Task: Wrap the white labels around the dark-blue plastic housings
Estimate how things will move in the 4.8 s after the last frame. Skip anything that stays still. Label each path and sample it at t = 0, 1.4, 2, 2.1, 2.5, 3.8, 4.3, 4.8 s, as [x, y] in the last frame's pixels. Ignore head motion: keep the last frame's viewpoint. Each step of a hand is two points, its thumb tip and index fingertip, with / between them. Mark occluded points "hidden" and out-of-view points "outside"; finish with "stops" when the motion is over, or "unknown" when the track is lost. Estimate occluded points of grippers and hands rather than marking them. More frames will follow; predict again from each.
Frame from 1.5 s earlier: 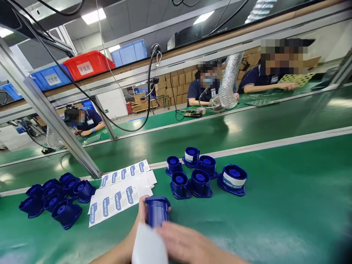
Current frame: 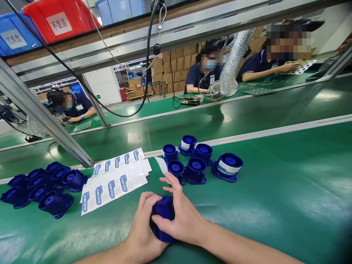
dark-blue plastic housing: [163, 216] [146, 200] [147, 195] [147, 195] [148, 195] stops
white and blue printed label: [162, 166] [169, 193] [167, 201] stops
left hand: [170, 230]/[163, 201] [156, 212]/[144, 186] [156, 210]/[146, 183] [156, 210]/[146, 182] [157, 211]/[148, 182] [159, 208]/[149, 180] stops
right hand: [158, 217]/[164, 175] [174, 195]/[180, 195] [171, 194]/[180, 205] [171, 194]/[180, 205] [170, 195]/[179, 205] stops

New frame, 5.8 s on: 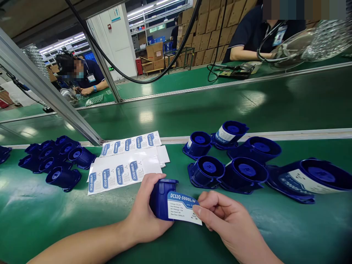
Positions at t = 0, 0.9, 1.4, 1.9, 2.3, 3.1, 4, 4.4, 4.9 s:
dark-blue plastic housing: [163, 199] [164, 200] [166, 200] [168, 199] [169, 203] [174, 204] [166, 195] [183, 213] [180, 211]
white and blue printed label: [184, 208] [184, 208] [182, 209] [181, 208] [180, 210] [181, 210] [182, 205] [195, 226] [190, 221]
left hand: [174, 213]/[167, 177] [177, 215]/[167, 180] [180, 221]/[164, 182] [184, 224]/[162, 183] [184, 227]/[162, 184] [182, 220]/[167, 186] [176, 209]/[162, 180] [183, 223]/[182, 199] [178, 224]/[177, 197]
right hand: [192, 203]/[203, 216] [190, 204]/[202, 216] [190, 204]/[199, 217] [190, 201]/[200, 199] [190, 202]/[206, 200] [187, 203]/[182, 187] [193, 205]/[195, 208] [181, 217]/[179, 184] [176, 236]/[177, 185]

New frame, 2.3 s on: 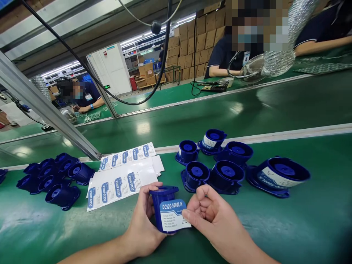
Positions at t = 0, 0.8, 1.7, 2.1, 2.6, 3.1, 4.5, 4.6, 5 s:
dark-blue plastic housing: [165, 210] [169, 210] [162, 203] [178, 218] [176, 217] [167, 207] [167, 214] [168, 215] [168, 219]
white and blue printed label: [174, 216] [175, 216] [176, 210] [189, 229] [185, 226] [174, 209] [173, 212] [173, 213] [173, 218]
left hand: [180, 233]/[158, 192] [178, 226]/[161, 193] [172, 216]/[157, 189] [180, 230]/[175, 204] [175, 231]/[171, 203] [182, 232]/[155, 189] [169, 225]/[165, 196] [169, 226]/[165, 202] [172, 228]/[164, 210]
right hand: [182, 206]/[197, 203] [179, 206]/[176, 194] [185, 208]/[189, 212] [175, 221]/[173, 191] [173, 242]/[171, 192] [179, 214]/[175, 186] [175, 235]/[169, 191] [174, 232]/[169, 193] [174, 233]/[167, 196]

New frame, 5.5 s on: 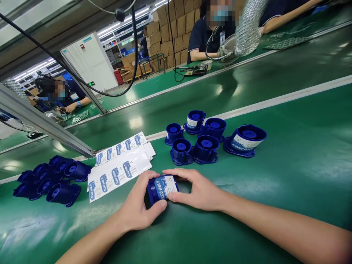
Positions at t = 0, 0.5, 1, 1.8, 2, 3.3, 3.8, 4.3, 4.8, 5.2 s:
dark-blue plastic housing: [162, 189] [164, 198] [164, 196] [165, 198] [167, 201] [166, 204] [165, 202] [167, 203] [173, 208] [171, 208]
white and blue printed label: [166, 187] [169, 199] [169, 197] [170, 199] [173, 205] [171, 209] [169, 205] [172, 206] [177, 216] [176, 216]
left hand: [163, 199]/[161, 179] [168, 204]/[162, 192] [169, 202]/[162, 193] [168, 198]/[155, 200] [166, 193]/[154, 202] [159, 192]/[158, 187] [153, 188]/[156, 175] [158, 197]/[159, 179] [160, 199]/[162, 181] [161, 202]/[162, 183]
right hand: [168, 199]/[161, 172] [170, 211]/[161, 182] [171, 212]/[161, 181] [173, 211]/[162, 187] [169, 199]/[165, 191] [161, 200]/[166, 195] [166, 214]/[158, 192] [162, 223]/[162, 201] [162, 208]/[163, 199] [183, 212]/[168, 189]

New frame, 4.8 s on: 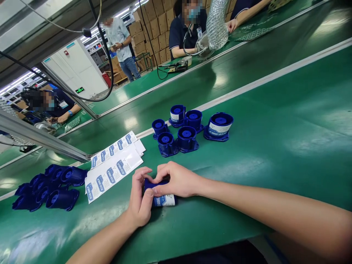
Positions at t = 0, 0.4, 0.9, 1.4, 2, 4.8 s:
dark-blue plastic housing: [160, 194] [159, 195] [148, 182] [156, 184] [152, 190] hidden
white and blue printed label: [164, 200] [163, 201] [147, 185] [157, 190] [155, 196] hidden
left hand: [148, 188]/[149, 172] [149, 190]/[149, 174] [126, 182]/[135, 166] [135, 183]/[137, 163] [143, 188]/[146, 175] unknown
right hand: [151, 195]/[153, 189] [168, 196]/[158, 180] [158, 181]/[146, 174] [165, 185]/[145, 175] [159, 194]/[143, 181] unknown

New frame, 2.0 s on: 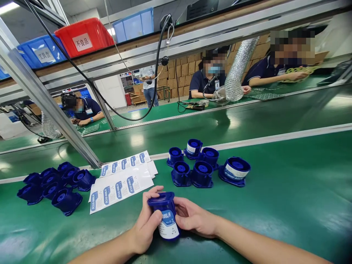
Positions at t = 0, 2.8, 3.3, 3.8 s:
dark-blue plastic housing: [166, 216] hidden outside hidden

